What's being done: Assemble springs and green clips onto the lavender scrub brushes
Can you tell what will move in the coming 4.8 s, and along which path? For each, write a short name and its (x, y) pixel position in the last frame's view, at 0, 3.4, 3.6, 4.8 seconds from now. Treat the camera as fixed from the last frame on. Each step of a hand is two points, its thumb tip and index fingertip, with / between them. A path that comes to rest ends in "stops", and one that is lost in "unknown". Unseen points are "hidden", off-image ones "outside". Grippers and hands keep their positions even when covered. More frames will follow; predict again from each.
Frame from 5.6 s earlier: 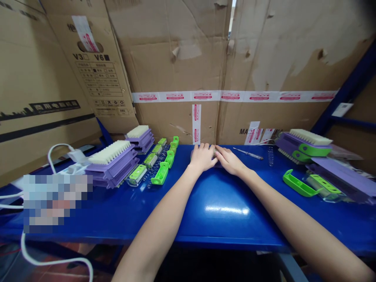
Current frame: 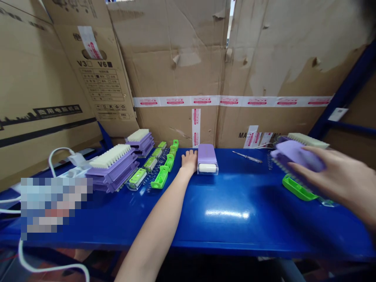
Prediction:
lavender scrub brush with clear end cap: (207, 157) hidden (326, 170) (337, 181)
lavender scrub brush: (297, 161) (234, 158) stops
left hand: (196, 159)/(196, 154) (188, 268)/(188, 253) (188, 270)/(187, 254) (190, 264)/(191, 248)

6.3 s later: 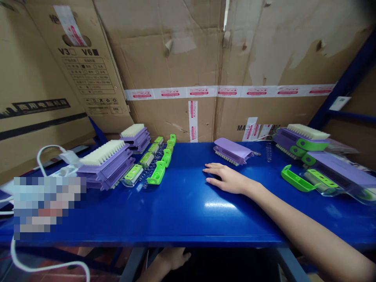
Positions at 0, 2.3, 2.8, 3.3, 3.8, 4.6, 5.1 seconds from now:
lavender scrub brush: (233, 151) (233, 151) (231, 151) (232, 150) (216, 156) (213, 151) (207, 150)
right hand: (207, 180)/(202, 170) (208, 176)/(202, 168) (233, 150)/(229, 143) (235, 146)/(235, 144) (229, 149)/(226, 145) stops

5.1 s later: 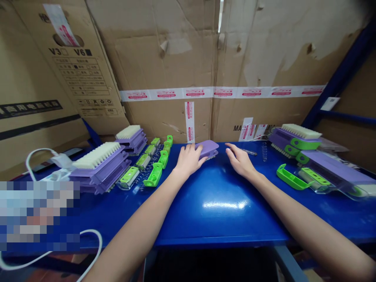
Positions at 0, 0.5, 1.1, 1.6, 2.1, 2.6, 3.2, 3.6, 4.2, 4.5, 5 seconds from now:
green plastic clip: (293, 178) (293, 178) (293, 178) (293, 178) (283, 175) (268, 172) (251, 169) (239, 166) (235, 163) (238, 157) (228, 158)
left hand: (206, 157)/(202, 147) (206, 157)/(202, 147) (206, 159)/(202, 147) (206, 159)/(202, 147) (206, 159)/(202, 147) (205, 159)/(202, 147) (205, 159)/(202, 147) (203, 158)/(200, 148) (205, 159)/(200, 149) (210, 161)/(200, 149) (213, 166)/(209, 144)
right hand: (227, 150)/(223, 144) (222, 155)/(219, 149) (221, 155)/(219, 150) (226, 154)/(225, 147) (268, 159)/(270, 157) unknown

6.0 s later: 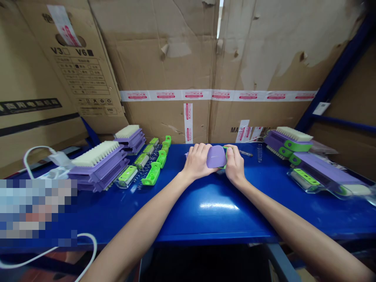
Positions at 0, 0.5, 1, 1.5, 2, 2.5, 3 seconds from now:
lavender scrub brush: (209, 157) (208, 159) (206, 160) (206, 156) (203, 155) stops
green plastic clip: (224, 160) (222, 160) (219, 162) (216, 163) (213, 158) stops
left hand: (218, 166)/(212, 148) (215, 169)/(213, 150) (213, 169)/(217, 144) (211, 165)/(209, 150) (205, 160)/(205, 151) stops
right hand: (229, 148)/(223, 147) (225, 148)/(217, 150) (217, 152)/(212, 153) (220, 151)/(220, 147) stops

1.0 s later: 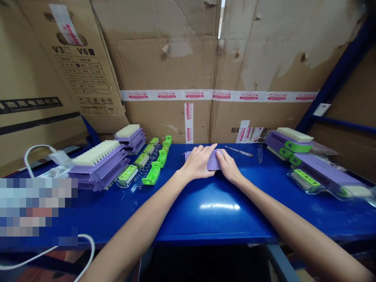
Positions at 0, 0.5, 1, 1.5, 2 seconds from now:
left hand: (214, 169)/(217, 145) (211, 165)/(209, 150) (206, 160)/(205, 151) stops
right hand: (218, 152)/(213, 153) (220, 151)/(220, 147) stops

